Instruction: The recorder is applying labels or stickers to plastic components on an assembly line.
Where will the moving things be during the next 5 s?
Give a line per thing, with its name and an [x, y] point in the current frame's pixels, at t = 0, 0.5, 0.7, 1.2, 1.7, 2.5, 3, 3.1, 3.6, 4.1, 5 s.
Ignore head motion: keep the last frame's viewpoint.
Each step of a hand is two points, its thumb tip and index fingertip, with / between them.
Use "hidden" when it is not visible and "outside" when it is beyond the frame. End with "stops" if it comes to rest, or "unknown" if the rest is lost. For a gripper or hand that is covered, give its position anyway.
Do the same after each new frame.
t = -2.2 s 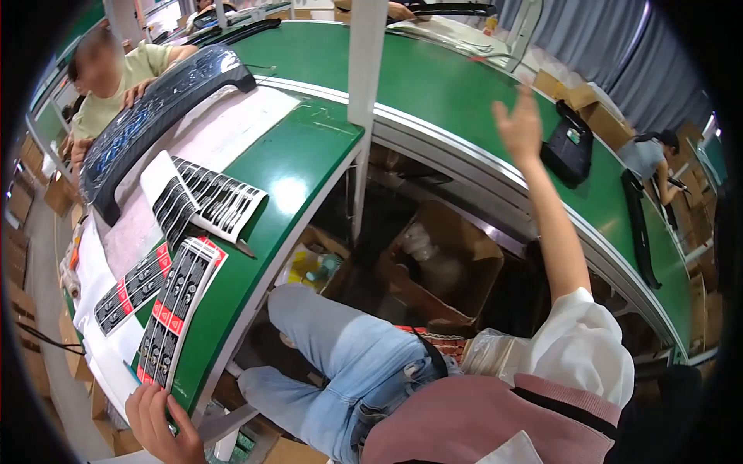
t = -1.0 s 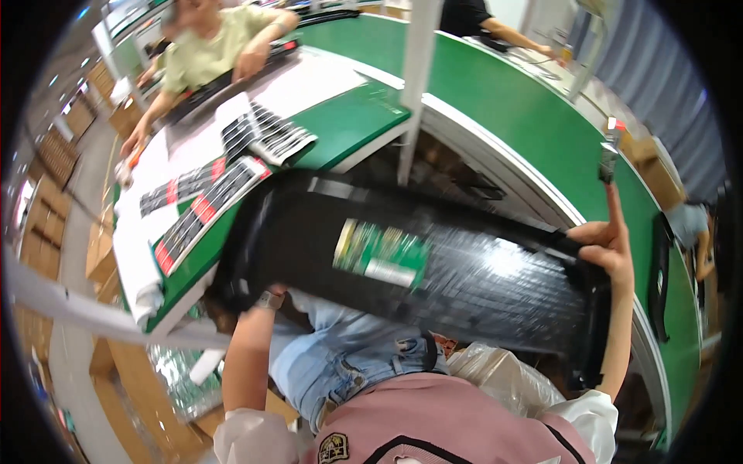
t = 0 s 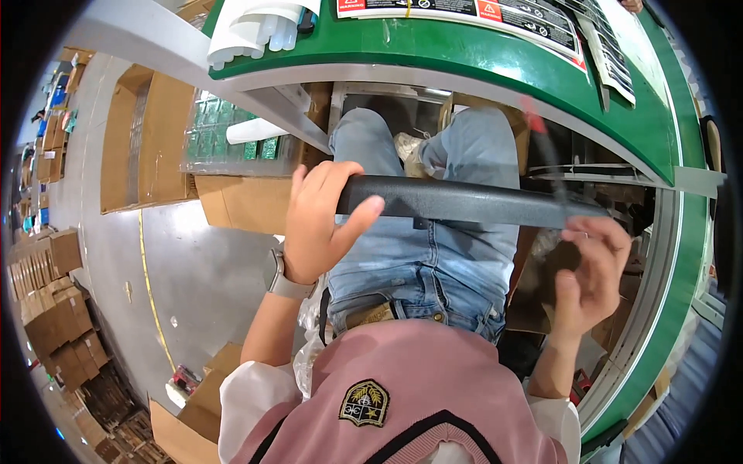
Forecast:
black plastic console panel: [470, 203] [470, 205] [466, 206] [464, 214] [460, 219] [463, 223] [464, 217] [468, 215] [470, 204] [675, 336] [687, 315]
black and red warning label: [548, 157] [427, 196] [419, 206] [418, 217] [412, 223] [411, 227] [413, 220] [410, 214] [407, 206] hidden hidden
left hand: [380, 218]/[366, 174] [362, 200]/[374, 192] [381, 207]/[365, 215] [376, 208]/[352, 220] [371, 214]/[340, 227] [366, 217]/[324, 217] [363, 207]/[324, 209] [358, 202]/[321, 206] [343, 187]/[321, 193] [384, 150]/[379, 142] [493, 4]/outside
right hand: [564, 267]/[578, 235] [494, 214]/[494, 211] [476, 214]/[484, 218] [471, 220]/[484, 227] [467, 225]/[479, 230] [467, 225]/[475, 231] [473, 226]/[508, 217] [441, 234]/[433, 196] [570, 228]/[572, 206] [636, 384]/[639, 388] [587, 72]/[594, 47]

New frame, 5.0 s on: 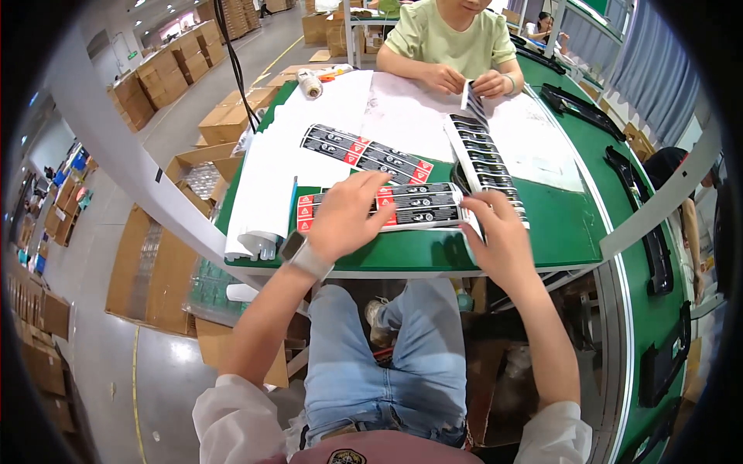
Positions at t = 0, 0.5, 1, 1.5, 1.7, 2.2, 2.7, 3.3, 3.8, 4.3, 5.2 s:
black plastic console panel: [652, 441] [652, 441] [652, 441] [652, 441] [652, 441] [652, 441] [652, 441] [652, 441] [652, 441] [652, 441] [644, 366]
black and red warning label: [420, 202] [420, 202] [420, 202] [437, 198] [399, 236] hidden hidden [349, 307] [348, 305] [426, 316] [665, 309]
black and red warning label: [420, 216] [420, 216] [420, 216] [420, 216] [420, 216] [420, 216] [420, 216] [420, 216] [416, 189] [416, 213] [416, 210]
banded stack of warning label sheets: [383, 209] [383, 209] [383, 209] [383, 209] [383, 209] [383, 209] [383, 209] [383, 209] [386, 198] [399, 204] [380, 205]
left hand: [390, 204]/[387, 176] [437, 217]/[440, 191] [438, 218]/[440, 194] [443, 206]/[440, 188] [434, 169]/[436, 192] [456, 218]/[462, 201] [538, 318]/[536, 296] [350, 211]/[337, 186] [361, 207]/[355, 184] [360, 223]/[361, 194] [550, 342]/[549, 348]
right hand: [469, 225]/[467, 204] [463, 210]/[463, 199] [464, 210]/[470, 200] [457, 222]/[458, 215] [432, 279]/[434, 273] [389, 326]/[388, 313] [388, 311]/[396, 290] [378, 320]/[377, 316] [366, 332]/[367, 317] [374, 350]/[373, 344] [603, 393]/[653, 357]

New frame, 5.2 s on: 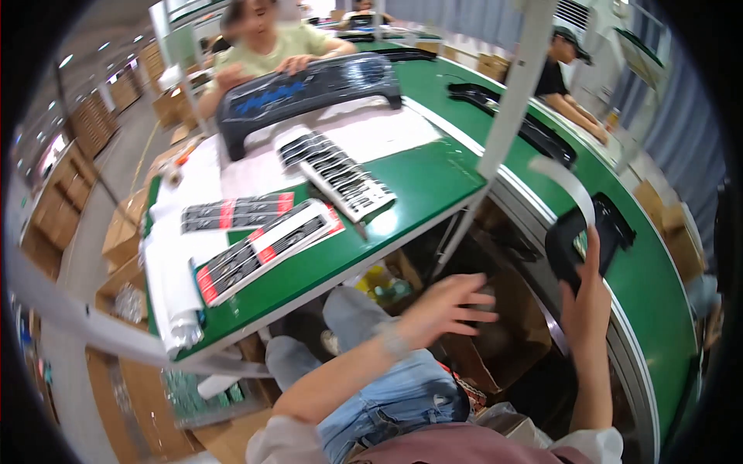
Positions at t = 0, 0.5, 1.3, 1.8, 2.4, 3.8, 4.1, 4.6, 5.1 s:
black plastic console panel: [586, 241] [477, 352] [330, 366] [311, 370] [317, 369] [326, 374] [329, 370] [335, 365] [340, 355]
black and red warning label: [569, 183] [494, 250] [345, 348] [316, 400] [311, 392] [309, 397] [310, 395] [311, 391] [300, 388]
left hand: [476, 278]/[484, 283] [417, 338]/[435, 270] [275, 388]/[279, 381] [265, 399]/[281, 390] [285, 402]/[281, 410] [287, 407]/[271, 420] [287, 406]/[271, 419] [288, 400]/[274, 412] [272, 400]/[262, 411]
right hand: [566, 287]/[591, 228] [557, 293]/[562, 242] [387, 384]/[356, 350] [348, 376]/[344, 373] [337, 371]/[343, 369] [334, 377]/[339, 374] [333, 377]/[341, 373] [335, 396]/[302, 389] [435, 302]/[416, 292]

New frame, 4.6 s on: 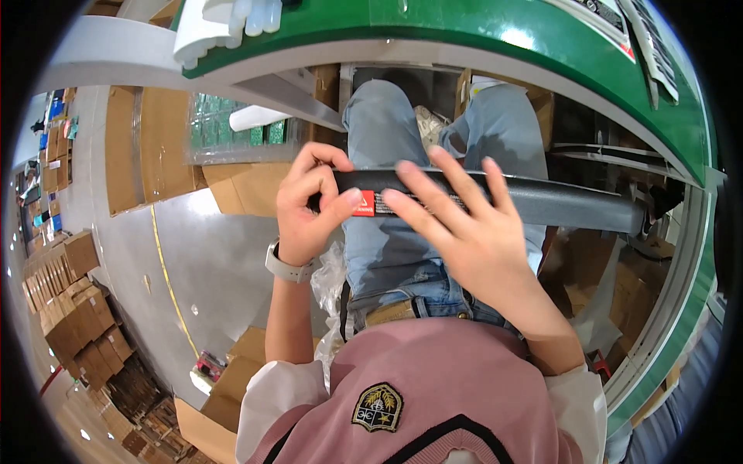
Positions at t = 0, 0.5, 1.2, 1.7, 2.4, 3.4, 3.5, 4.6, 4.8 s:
black plastic console panel: [482, 195] [517, 200] [680, 317] hidden hidden hidden hidden hidden hidden
black and red warning label: outside outside outside outside outside [583, 47] [573, 47] hidden hidden
left hand: [359, 197]/[324, 206] [333, 186]/[304, 196] [499, 114]/[497, 103] [567, 2]/outside [582, 16]/[588, 3] unknown
right hand: [435, 229]/[397, 194] [599, 209]/[601, 185] [662, 355]/[667, 354] [665, 110]/[677, 90] [599, 30]/[607, 23] [608, 103]/[625, 104] [608, 125]/[626, 126] [678, 237]/[683, 237] [669, 358]/[676, 386]

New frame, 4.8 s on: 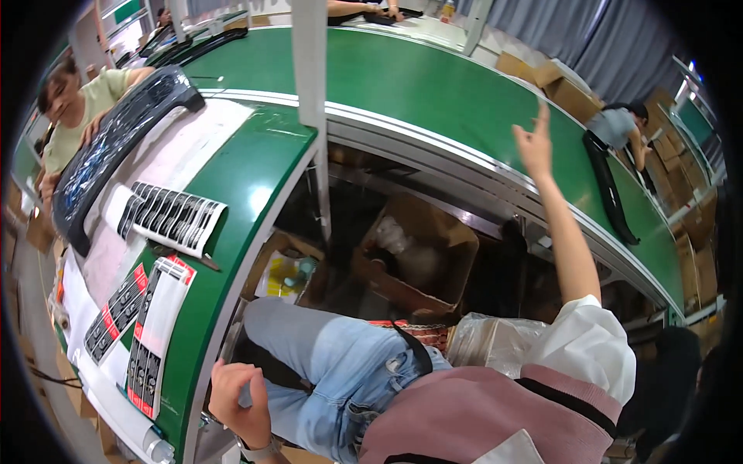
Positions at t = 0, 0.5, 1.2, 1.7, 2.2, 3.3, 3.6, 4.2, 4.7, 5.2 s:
black plastic console panel: [608, 189] [605, 184] [492, 198] [313, 382] [242, 439] [250, 436] [254, 436] [260, 428] [267, 421] [264, 403]
black and red warning label: hidden [591, 160] [453, 290] [271, 409] [244, 448] [264, 451] [264, 451] [265, 450] [267, 449] [268, 435]
left hand: [256, 375]/[255, 374] [292, 338]/[295, 344] [375, 288]/[365, 222] outside/[256, 458] [266, 445]/[255, 440] [282, 458]/outside [285, 456]/outside [283, 456]/outside [283, 456]/outside [278, 449]/outside
right hand: [515, 125]/[545, 100] [588, 201]/[603, 172] [441, 311]/[428, 272] [342, 345]/[328, 352] [306, 400]/[262, 394] [290, 406]/[293, 404] [294, 406]/[294, 403] [292, 408]/[294, 405] [293, 409]/[294, 404] [306, 420]/[272, 435]

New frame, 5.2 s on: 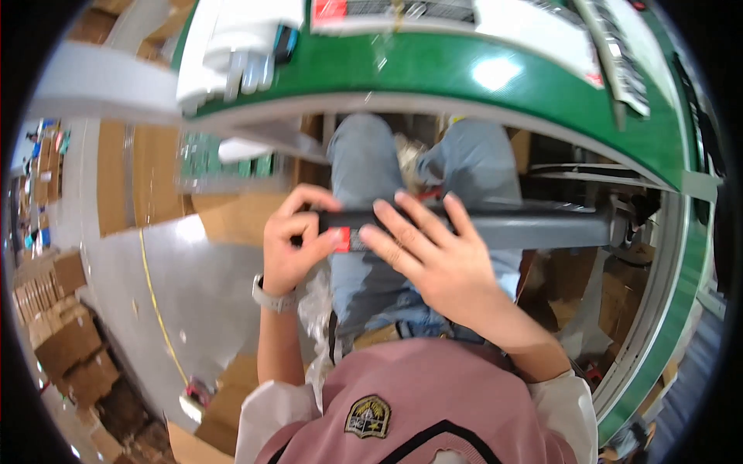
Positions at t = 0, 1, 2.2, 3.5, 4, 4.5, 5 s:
black plastic console panel: [464, 227] [705, 273] [686, 277] stops
partly used warning label sheet: hidden hidden [437, 21] outside outside outside outside
left hand: [342, 241]/[304, 251] [335, 189]/[328, 197] [412, 53]/outside outside outside outside outside
right hand: [414, 263]/[374, 233] [639, 347]/[634, 347] [472, 59]/outside unknown

